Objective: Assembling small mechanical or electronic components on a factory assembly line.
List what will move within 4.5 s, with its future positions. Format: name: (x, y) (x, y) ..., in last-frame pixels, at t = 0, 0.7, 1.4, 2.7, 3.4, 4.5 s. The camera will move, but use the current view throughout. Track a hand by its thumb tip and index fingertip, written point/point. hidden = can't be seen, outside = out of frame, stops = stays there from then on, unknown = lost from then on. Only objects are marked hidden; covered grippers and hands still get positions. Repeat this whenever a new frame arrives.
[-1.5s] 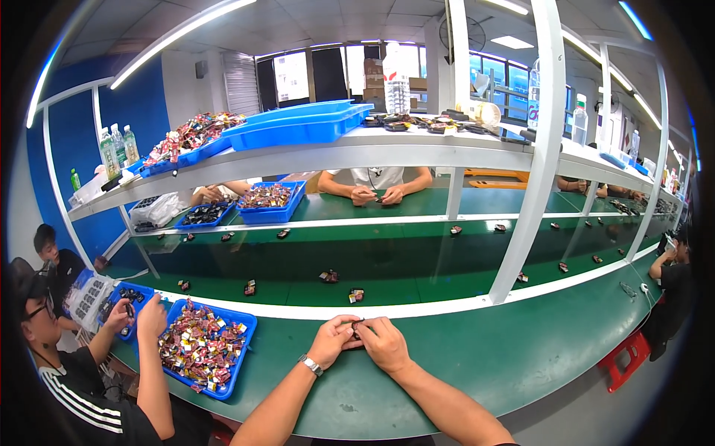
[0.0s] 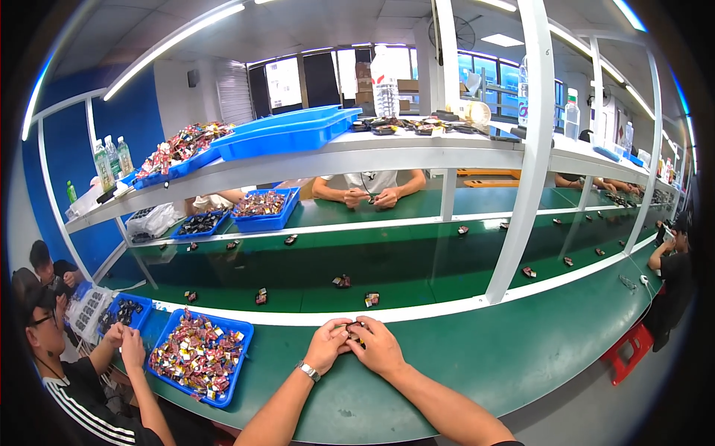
small black housing with red circuit board: (354, 332) (451, 286) stops
small black housing with red circuit board: (372, 299) (386, 296) (355, 335) stops
right hand: (351, 343)/(353, 329) (376, 302)/(395, 289) (366, 341)/(364, 332) (362, 343)/(361, 339) stops

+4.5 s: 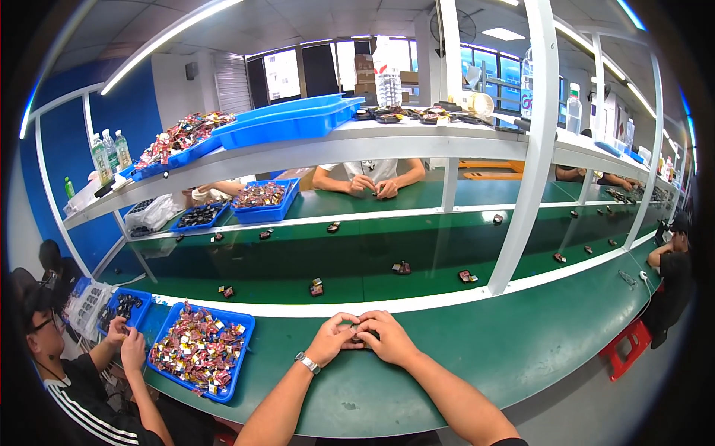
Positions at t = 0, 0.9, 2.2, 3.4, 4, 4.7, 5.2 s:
small black housing with red circuit board: (401, 268) (405, 274) (385, 374) stops
right hand: (362, 336)/(360, 331) (405, 281)/(414, 265) (364, 332)/(363, 329) (360, 336)/(359, 330) stops

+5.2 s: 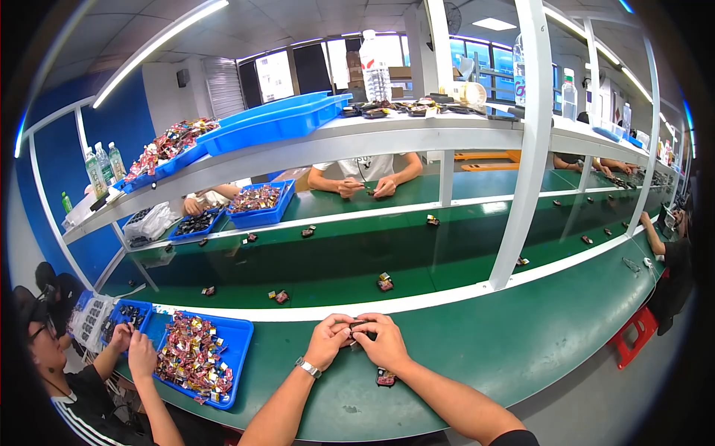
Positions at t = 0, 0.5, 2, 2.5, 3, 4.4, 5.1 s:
small black housing with red circuit board: (356, 328) (354, 328) (351, 329) (352, 331) (352, 330) (412, 285) (412, 285)
small black housing with red circuit board: (384, 282) (384, 282) (384, 282) (384, 282) (384, 282) (444, 270) (358, 335)
left hand: (347, 329)/(351, 320) (347, 329)/(349, 321) (351, 327)/(354, 319) (352, 327)/(356, 319) (352, 327)/(355, 320) (354, 322)/(356, 318) (324, 313)/(338, 316)
right hand: (357, 335)/(355, 329) (358, 336)/(353, 329) (359, 332)/(358, 326) (361, 330)/(361, 325) (359, 330)/(361, 327) (439, 280)/(455, 270) (351, 335)/(346, 305)

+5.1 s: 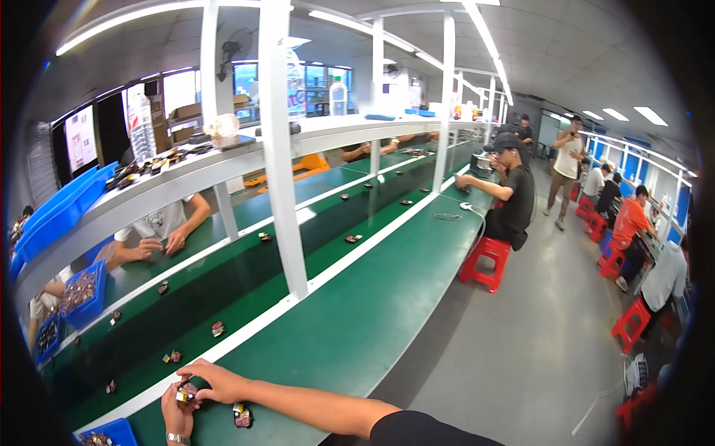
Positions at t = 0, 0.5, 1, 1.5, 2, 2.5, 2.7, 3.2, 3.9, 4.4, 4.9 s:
small black housing with red circuit board: (187, 392) (172, 395) (172, 391) (175, 394) (175, 395) (173, 395) (172, 395) (168, 392) (167, 388) (161, 392) (162, 392)
left hand: (172, 383)/(184, 381) (195, 386)/(196, 370) (200, 386)/(198, 372) (203, 390)/(199, 375) (204, 390)/(203, 377) (200, 388)/(200, 377) stops
right hand: (201, 394)/(181, 368) (209, 386)/(191, 370) (208, 386)/(201, 381) (209, 388)/(206, 385) (210, 391)/(209, 389) (207, 389)/(202, 385) (206, 390)/(200, 386) (204, 392)/(196, 387) (204, 391)/(197, 386) stops

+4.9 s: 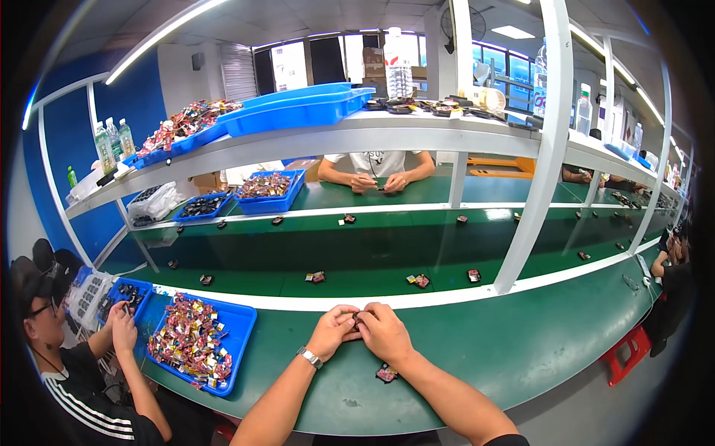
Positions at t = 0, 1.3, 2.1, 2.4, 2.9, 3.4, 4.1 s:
small black housing with red circuit board: (357, 320) (356, 312) (400, 286) stops
small black housing with red circuit board: (420, 281) (420, 281) (445, 277) (358, 327) stops
right hand: (362, 325)/(361, 317) (360, 323)/(360, 310) (441, 288)/(451, 270) (377, 332)/(374, 300) (372, 329)/(368, 316) (372, 329)/(373, 324) (371, 329)/(369, 325)

